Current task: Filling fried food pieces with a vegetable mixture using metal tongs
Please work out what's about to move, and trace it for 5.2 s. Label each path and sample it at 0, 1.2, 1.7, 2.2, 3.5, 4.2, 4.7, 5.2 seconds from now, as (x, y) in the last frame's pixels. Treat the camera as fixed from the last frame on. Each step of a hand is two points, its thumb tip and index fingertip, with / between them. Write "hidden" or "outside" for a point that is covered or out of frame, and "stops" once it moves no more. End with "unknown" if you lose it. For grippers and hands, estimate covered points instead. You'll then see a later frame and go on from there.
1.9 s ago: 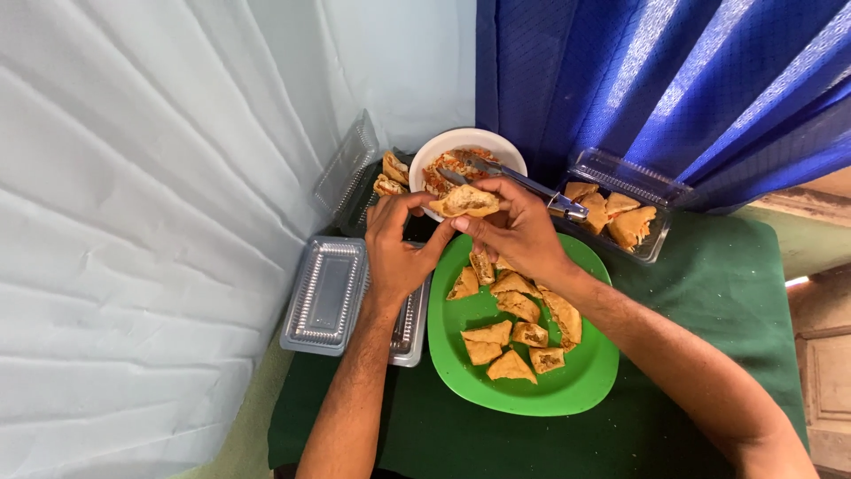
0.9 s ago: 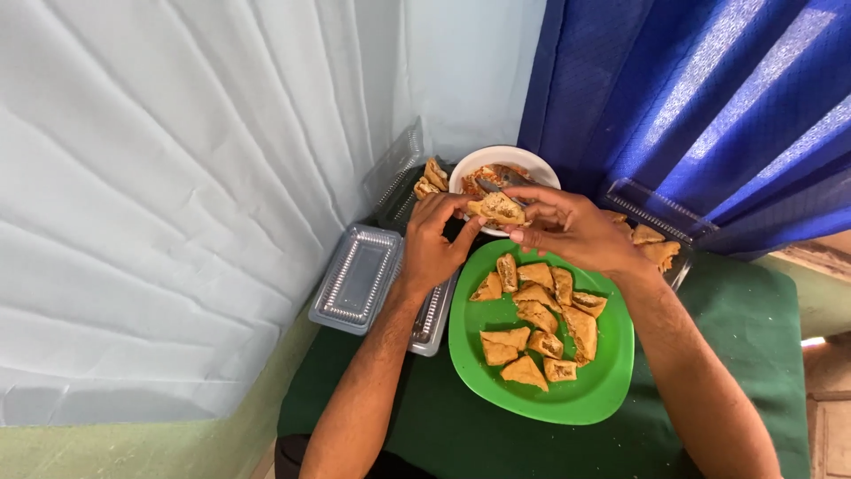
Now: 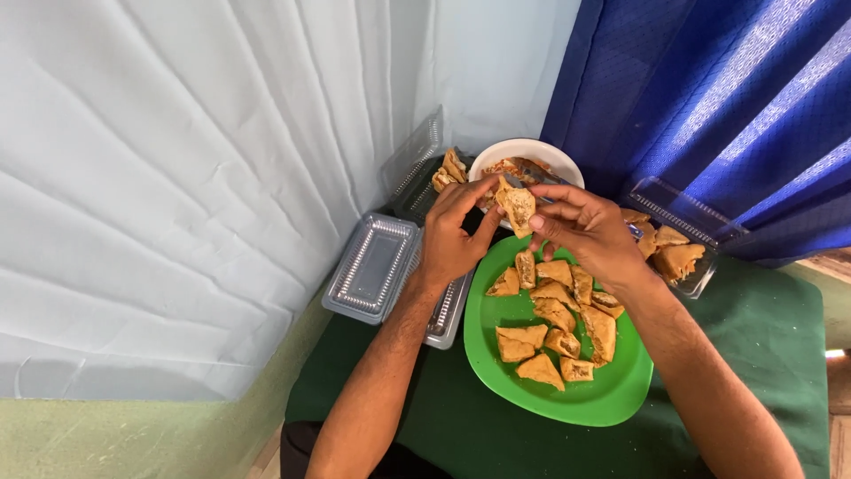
left hand: (498, 202)/(495, 170) (504, 210)/(500, 196) (501, 205)/(500, 187) (494, 202)/(494, 180) (494, 199)/(500, 180) (519, 231)/(501, 177) stops

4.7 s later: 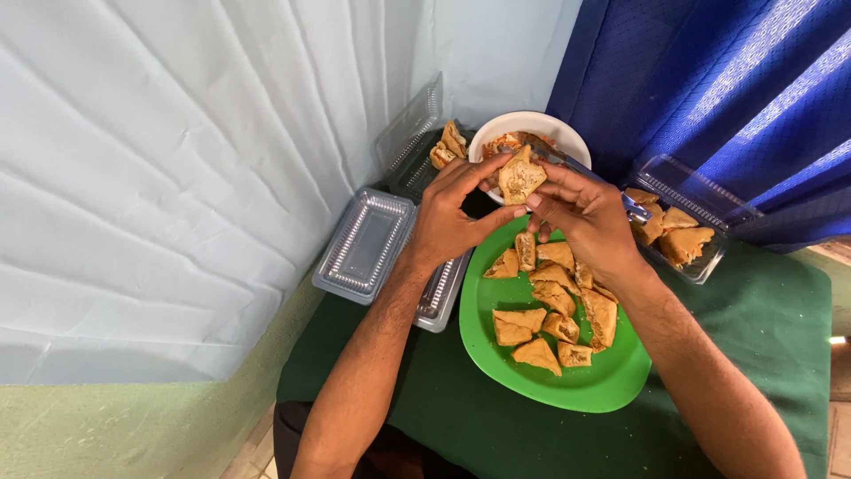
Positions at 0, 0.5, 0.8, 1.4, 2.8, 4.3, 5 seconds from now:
fried tofu pocket: (520, 177) (519, 178) (525, 172) (527, 169) (526, 172) (515, 187) (509, 193)
left hand: (523, 208)/(507, 151) (524, 208)/(507, 151) (521, 203)/(506, 149) (515, 196)/(505, 153) (512, 191)/(503, 161) (509, 197)/(506, 168) (504, 187)/(497, 176)
right hand: (528, 198)/(532, 163) (527, 201)/(532, 164) (530, 198)/(536, 160) (531, 195)/(535, 158) (530, 192)/(542, 167) (524, 201)/(530, 179) (519, 208)/(523, 188)

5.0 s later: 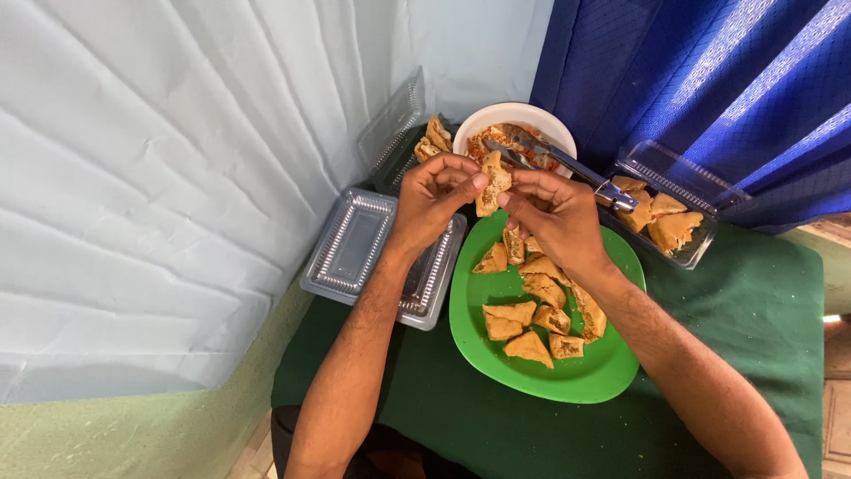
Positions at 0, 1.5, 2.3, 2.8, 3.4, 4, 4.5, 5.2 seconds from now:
fried tofu pocket: (492, 184) (492, 194) (405, 125) (390, 133) (401, 129) (402, 130) (406, 132) (415, 136)
metal tongs: (561, 165) (561, 165) (551, 157) (564, 146) (569, 160) (591, 155) (575, 152) (566, 144)
left hand: (486, 178)/(479, 166) (475, 175)/(487, 153) (384, 135)/(391, 128) (372, 136)/(381, 134) (383, 134)/(390, 126) (388, 133)/(394, 124) (389, 132)/(397, 126) (398, 136)/(404, 128)
right hand: (503, 198)/(506, 178) (509, 200)/(509, 181) (549, 182)/(558, 144) (562, 167)/(581, 141) (574, 177)/(583, 149) (598, 178)/(603, 144) (576, 164)/(587, 144) (571, 160)/(579, 139)

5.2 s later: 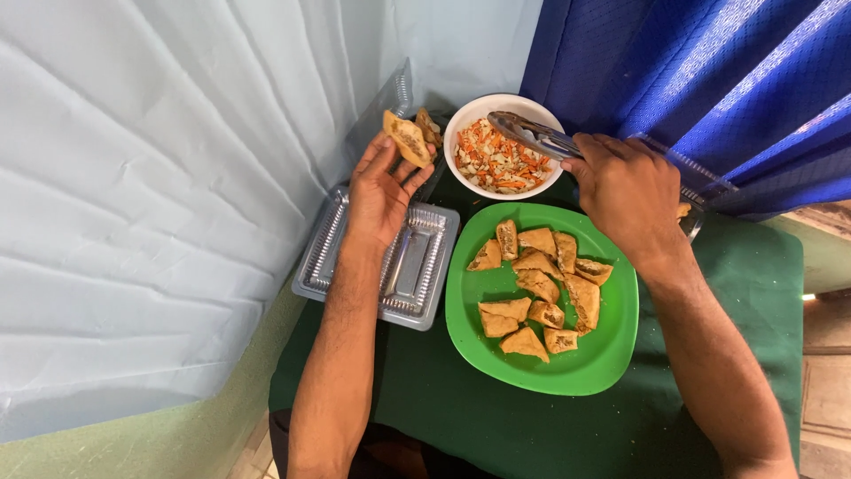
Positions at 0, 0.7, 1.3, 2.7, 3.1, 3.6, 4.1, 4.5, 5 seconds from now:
fried tofu pocket: (407, 138) (422, 150) (429, 154) (411, 141) (411, 140) (414, 143) (421, 148) (425, 148) (429, 154)
metal tongs: (561, 145) (507, 177) (509, 181) (554, 161) (553, 157) (544, 155) (509, 177) (516, 173) (507, 179)
left hand: (390, 139)/(396, 129) (409, 152)/(415, 127) (417, 154)/(424, 132) (396, 148)/(398, 122) (396, 146)/(399, 120) (397, 148)/(400, 122) (409, 148)/(414, 125) (407, 150)/(413, 127) (414, 152)/(419, 129)
right hand: (567, 161)/(574, 139) (530, 194)/(531, 172) (530, 197)/(531, 177) (557, 177)/(566, 157) (560, 168)/(568, 154) (557, 170)/(563, 150) (531, 193)/(534, 172) (532, 191)/(541, 169) (524, 198)/(532, 181)

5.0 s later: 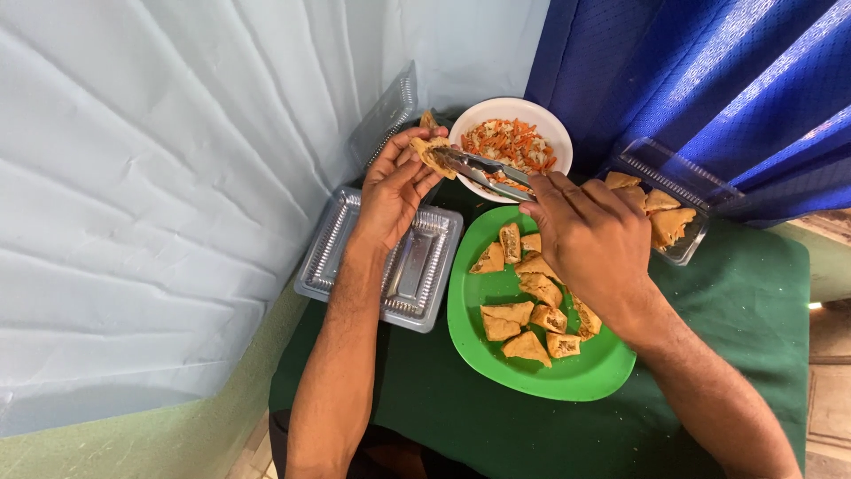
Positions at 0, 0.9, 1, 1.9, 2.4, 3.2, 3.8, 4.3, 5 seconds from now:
fried tofu pocket: (433, 156) (417, 144) (417, 143) (419, 144) (422, 148) (430, 151) (429, 151) (417, 145) (420, 146)
metal tongs: (511, 181) (550, 174) (552, 172) (550, 174) (543, 164) (519, 182) (522, 181) (557, 161) (553, 159)
left hand: (418, 154)/(424, 131) (401, 151)/(401, 132) (401, 151)/(400, 131) (403, 150)/(404, 131) (409, 152)/(411, 129) (415, 154)/(420, 131) (412, 155)/(417, 132) (400, 152)/(399, 132) (402, 151)/(402, 131)
right hand: (527, 200)/(536, 184) (560, 187)/(566, 166) (563, 188)/(571, 166) (559, 190)/(565, 169) (568, 180)/(570, 158) (542, 195)/(544, 176) (547, 197)/(540, 175) (563, 172)/(573, 153) (562, 168)/(570, 156)

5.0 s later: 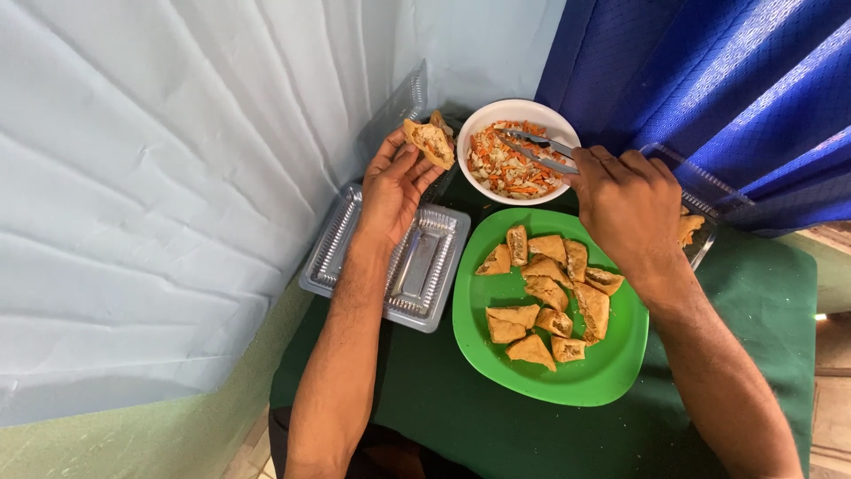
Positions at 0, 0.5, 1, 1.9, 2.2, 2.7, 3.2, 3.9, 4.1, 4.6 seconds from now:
metal tongs: (562, 158) (548, 168) (555, 163) (554, 167) (572, 152) (557, 172) (560, 157) (578, 150) (572, 168) (561, 164)
right hand: (571, 167)/(580, 156) (553, 181)/(564, 165) (559, 183)/(573, 163) (561, 181)/(573, 162) (575, 168)/(594, 145) (563, 186)/(573, 167) (580, 173)/(584, 152) (586, 172)/(599, 140) (581, 185)/(585, 157) (566, 180)/(572, 164)

